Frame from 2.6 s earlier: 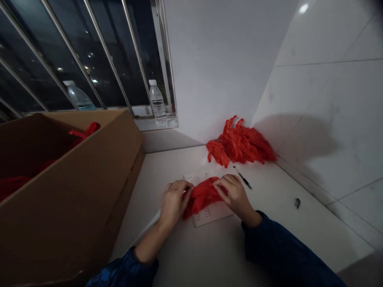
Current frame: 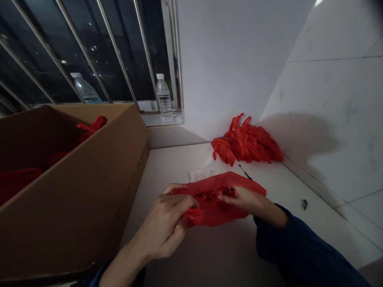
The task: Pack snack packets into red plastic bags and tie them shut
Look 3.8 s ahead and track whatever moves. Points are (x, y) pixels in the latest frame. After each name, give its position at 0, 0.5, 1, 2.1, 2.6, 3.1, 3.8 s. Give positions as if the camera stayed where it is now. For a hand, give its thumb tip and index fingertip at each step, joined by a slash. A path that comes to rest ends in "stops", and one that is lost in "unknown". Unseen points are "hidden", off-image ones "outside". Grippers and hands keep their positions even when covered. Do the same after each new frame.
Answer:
red snack packet with round emblem: hidden (222, 191) (214, 194) (208, 200) hidden hidden hidden
left hand: (186, 217)/(197, 222) (193, 225)/(200, 230) (209, 218)/(196, 214) (196, 196)/(190, 211) (196, 207)/(200, 221) (196, 207)/(201, 221) (189, 199)/(194, 212)

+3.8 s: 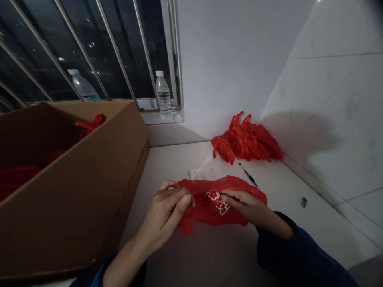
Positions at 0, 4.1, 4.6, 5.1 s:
red plastic bag: (214, 203) (207, 201) (209, 198) (206, 207)
left hand: (188, 197)/(193, 210) (167, 195)/(178, 203) (177, 192)/(186, 199) (184, 201)/(187, 209)
right hand: (220, 196)/(215, 203) (204, 190)/(200, 185) unknown

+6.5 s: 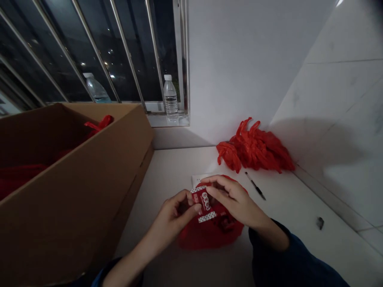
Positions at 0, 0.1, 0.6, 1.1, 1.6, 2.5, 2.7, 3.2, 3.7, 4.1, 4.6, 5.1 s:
red plastic bag: (212, 225) (212, 225) (212, 225) (218, 211) (221, 206) (226, 205) (219, 219) (220, 225) (221, 215) (219, 211) (214, 206) (210, 198)
dark red snack packet with white checkered ends: (203, 204) (199, 196) (209, 201) (225, 216) hidden hidden hidden hidden hidden hidden hidden hidden
left hand: (202, 206)/(199, 208) (200, 202)/(197, 203) (202, 207)/(199, 209) (188, 210)/(186, 196) (204, 238)/(198, 186) (189, 162)/(194, 176) (209, 183)/(204, 196) (212, 199)/(206, 210) (207, 180)/(209, 187) (208, 177)/(213, 172) (189, 168)/(195, 162) (183, 165)/(190, 161)
right hand: (209, 190)/(202, 186) (205, 196)/(200, 189) (212, 207)/(212, 208) (248, 192)/(239, 186) (257, 179)/(250, 179) (227, 178)/(222, 153) (191, 207)/(193, 169) (199, 210)/(192, 178) (221, 173)/(212, 179) (220, 183)/(214, 183) (233, 210)/(231, 212) (229, 188)/(226, 186)

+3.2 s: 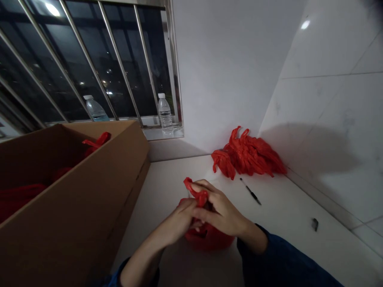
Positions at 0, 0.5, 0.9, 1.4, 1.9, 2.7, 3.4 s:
red plastic bag: (208, 230) (209, 220) (208, 217) (204, 213) (199, 205) (197, 205) (199, 211)
left hand: (205, 207)/(200, 218) (200, 189)/(202, 195) (200, 186)/(206, 181) (183, 179)/(189, 172) (177, 176)/(183, 171) unknown
right hand: (191, 218)/(185, 188) (211, 182)/(203, 187) (212, 191)/(206, 192) (223, 216)/(222, 218) (219, 195)/(217, 194) (201, 206)/(197, 194) (202, 226)/(199, 195)

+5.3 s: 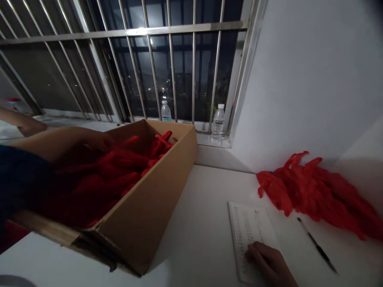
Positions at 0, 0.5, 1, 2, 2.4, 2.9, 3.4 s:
red plastic bag: (275, 191) (275, 191) (275, 191) (259, 188) (253, 222) (253, 224) (256, 218)
right hand: (251, 249)/(250, 265) (252, 239)/(247, 253) (256, 228)/(248, 223) (271, 192)/(266, 187) (264, 224)/(267, 229) (281, 227)/(279, 228) (263, 223)/(263, 213)

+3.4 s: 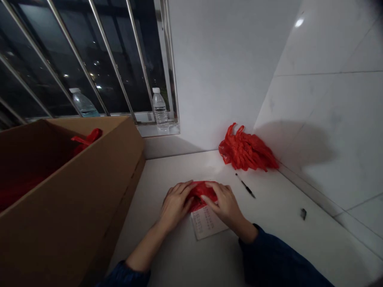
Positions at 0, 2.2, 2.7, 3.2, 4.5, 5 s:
red plastic bag: (200, 195) (198, 206) (197, 204) (198, 203) stops
left hand: (191, 198)/(198, 188) (184, 225)/(183, 202) (186, 221)/(179, 218) (186, 220)/(180, 216) (188, 199)/(187, 202) (191, 200)/(192, 201)
right hand: (205, 197)/(205, 188) (204, 196)/(199, 191) (195, 204)/(189, 200) (201, 203)/(198, 200) unknown

